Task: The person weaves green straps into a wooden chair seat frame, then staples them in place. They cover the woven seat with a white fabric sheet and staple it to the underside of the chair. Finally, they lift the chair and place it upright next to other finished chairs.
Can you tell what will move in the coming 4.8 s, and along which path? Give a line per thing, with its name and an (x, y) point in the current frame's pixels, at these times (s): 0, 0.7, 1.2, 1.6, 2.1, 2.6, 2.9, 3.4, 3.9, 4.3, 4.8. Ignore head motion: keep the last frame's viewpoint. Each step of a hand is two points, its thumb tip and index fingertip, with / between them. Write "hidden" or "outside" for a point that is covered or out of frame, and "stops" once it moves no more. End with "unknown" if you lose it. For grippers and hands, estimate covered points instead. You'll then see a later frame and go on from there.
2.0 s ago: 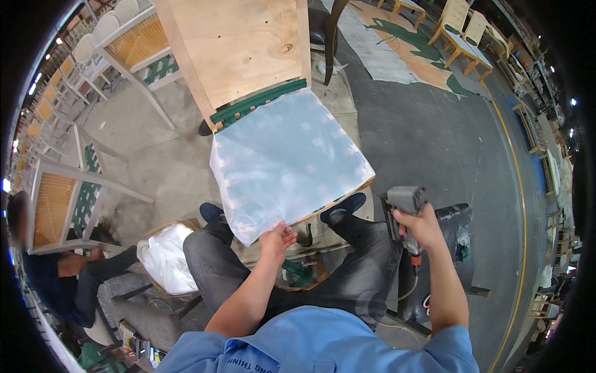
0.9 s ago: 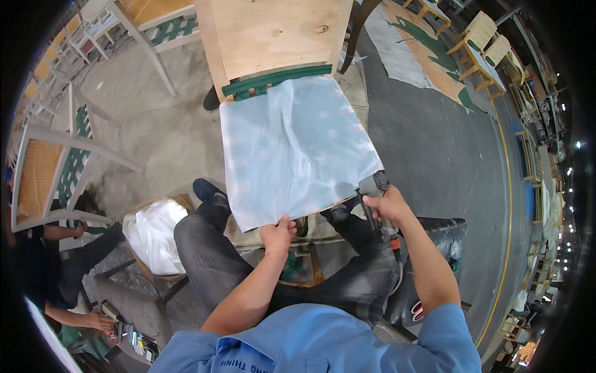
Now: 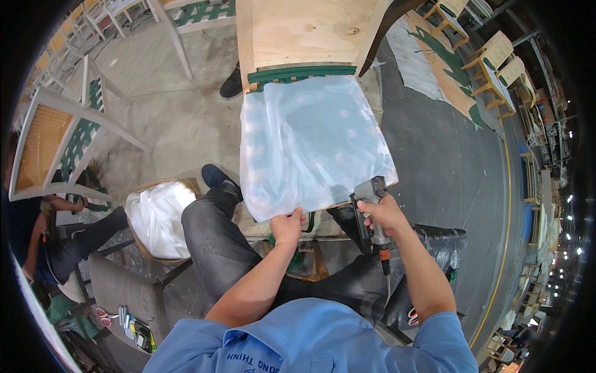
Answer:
gray pneumatic staple gun: (371, 205) (359, 211) (332, 214) (329, 218) (331, 220) (319, 225) (302, 221) (295, 225) (287, 225) stops
left hand: (300, 208)/(299, 210) (302, 207)/(303, 215) (303, 207)/(303, 216) (304, 205)/(305, 214) (272, 199)/(273, 204) (264, 201)/(262, 201) (266, 202)/(262, 202) (269, 203)/(264, 204) (264, 203)/(260, 201) stops
right hand: (358, 204)/(361, 202) (348, 210)/(352, 209) (325, 210)/(327, 210) (318, 215)/(326, 211) (323, 211)/(327, 209) (315, 214)/(318, 212) (300, 214)/(306, 211) (296, 216)/(302, 214) (290, 215)/(297, 215) (281, 219)/(289, 216) (280, 219)/(288, 211)

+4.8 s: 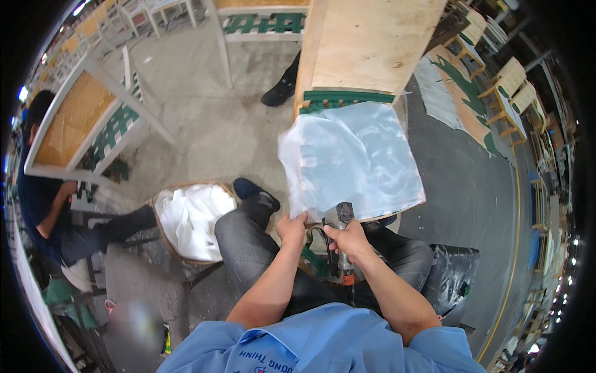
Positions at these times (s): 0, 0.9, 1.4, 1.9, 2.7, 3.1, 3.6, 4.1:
wooden chair with green webbing: (348, 96) (348, 96) (342, 93) (350, 98) (323, 112) (330, 114) (339, 108) (339, 108)
white fabric sheet: (352, 163) (358, 160) (348, 159) (353, 164) (348, 169) (354, 170) (356, 169) (360, 173)
gray pneumatic staple gun: (340, 229) (445, 300) (455, 295) stops
left hand: (304, 212)/(298, 211) (290, 183)/(297, 185) (294, 185)/(295, 188) (300, 194)/(298, 197) (328, 229)/(324, 234) (281, 155)/(273, 153) (283, 157)/(279, 159) (288, 154)/(284, 156)
right hand: (326, 226)/(332, 220) (453, 288)/(447, 287) (437, 249)/(435, 243) (377, 205)/(370, 208) (396, 198)/(393, 197) (370, 228)/(362, 236) (353, 247)/(358, 253) (356, 247)/(356, 249)

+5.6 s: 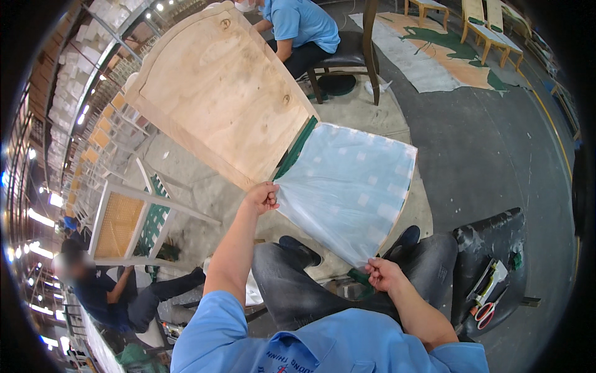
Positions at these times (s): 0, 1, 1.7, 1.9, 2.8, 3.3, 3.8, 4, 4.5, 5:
white fabric sheet: (349, 189) (358, 188) (362, 183) (363, 180) (361, 177) (364, 173) (342, 180) (357, 183) (352, 181) (350, 179)
left hand: (281, 186)/(278, 185) (285, 166)/(296, 168) (295, 159)/(302, 160) (291, 157)/(301, 158) (294, 153)/(300, 151) (295, 153)/(299, 153) (270, 178)/(276, 170) (280, 187)/(286, 180) (271, 199)/(280, 197) (289, 193)/(290, 199)
right hand: (371, 259)/(370, 261) (359, 248)/(370, 239) (365, 234)/(366, 221) (366, 238)/(367, 220) (369, 246)/(366, 220) (380, 253)/(380, 247) (351, 266)/(352, 263) (372, 259)/(375, 255) (364, 252)/(366, 242) (366, 253)/(368, 244)

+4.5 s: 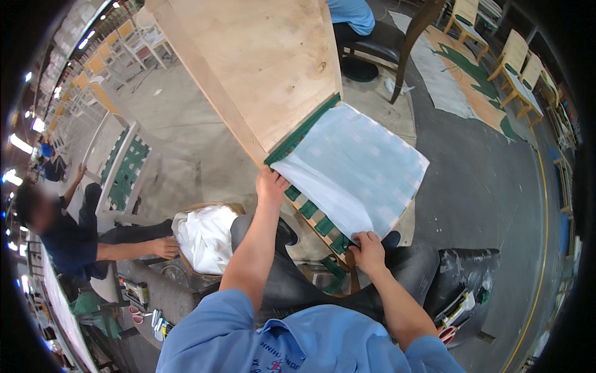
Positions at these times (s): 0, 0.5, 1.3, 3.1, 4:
left hand: (264, 165)/(274, 165) (287, 164)/(286, 170) (277, 171)/(277, 176) stops

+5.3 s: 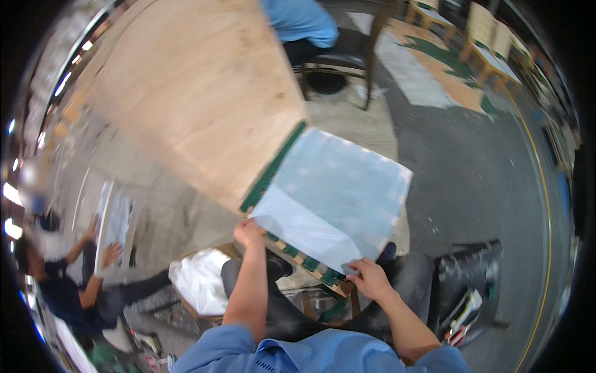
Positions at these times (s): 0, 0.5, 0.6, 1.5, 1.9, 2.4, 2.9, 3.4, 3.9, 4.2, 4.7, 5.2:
white fabric sheet: (335, 198) (322, 202) (337, 199) (323, 211) (324, 211) (321, 211) (322, 211) (326, 210) (318, 215) stops
gray pneumatic staple gun: (465, 311) (466, 303) (465, 314) (277, 214) (243, 218) (243, 219) (243, 220) (250, 219) (277, 217) (304, 232) (261, 227) (249, 227)
left hand: (251, 216)/(251, 220) (242, 219)/(243, 219) (254, 212)/(252, 212) (260, 216)/(263, 220) (258, 218)/(261, 220) (260, 219)/(261, 220) (259, 218)/(261, 221) (258, 219)/(261, 221) (272, 228)/(274, 229) (273, 222)/(274, 227) (275, 229)/(276, 232) (277, 230)/(278, 234)
right hand: (349, 276)/(351, 268) (464, 295)/(470, 298) (463, 303)/(467, 307) (304, 215)/(308, 202) (265, 220)/(265, 213) (265, 222)/(267, 213) (262, 223)/(262, 213) (265, 224)/(262, 210) (296, 218)/(301, 207) (321, 235)/(324, 222) (287, 233)/(277, 214) (282, 227)/(260, 221)

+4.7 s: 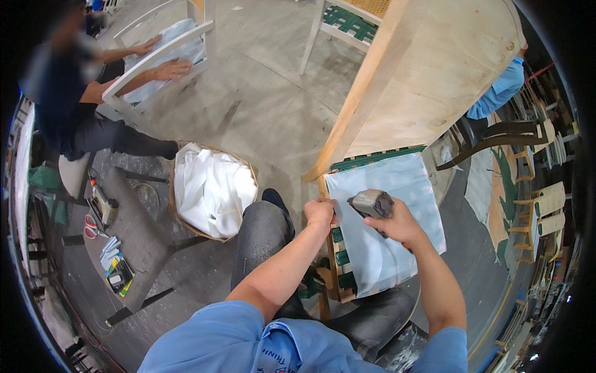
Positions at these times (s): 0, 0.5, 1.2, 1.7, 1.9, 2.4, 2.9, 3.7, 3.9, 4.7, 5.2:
white fabric sheet: (385, 224) (383, 222) (383, 223) (383, 224) (383, 224) (384, 226) (384, 225) (368, 215) (367, 215) (367, 212) (367, 209)
gray pneumatic staple gun: (373, 207) (351, 193) (348, 194) (346, 193) (348, 195) (354, 217) (361, 216) (416, 270) (411, 268) (367, 237) (329, 210)
left hand: (335, 200)/(333, 203) (336, 202)/(334, 206) (331, 211)/(333, 214) (346, 220)/(346, 223) (343, 221)/(339, 226) (337, 224)/(334, 228) (340, 236)/(327, 232) (308, 215)/(302, 211) (316, 221)/(310, 214) (317, 216)/(310, 220) (316, 217)/(310, 220)
right hand: (366, 223)/(366, 198) (354, 209)/(339, 186) (352, 207)/(335, 186) (350, 207)/(333, 186) (351, 210)/(336, 188) (358, 232)/(341, 211) (361, 230)/(352, 205) (406, 276)/(410, 264) (400, 276)/(405, 252) (361, 255)/(359, 226) (331, 228)/(320, 203)

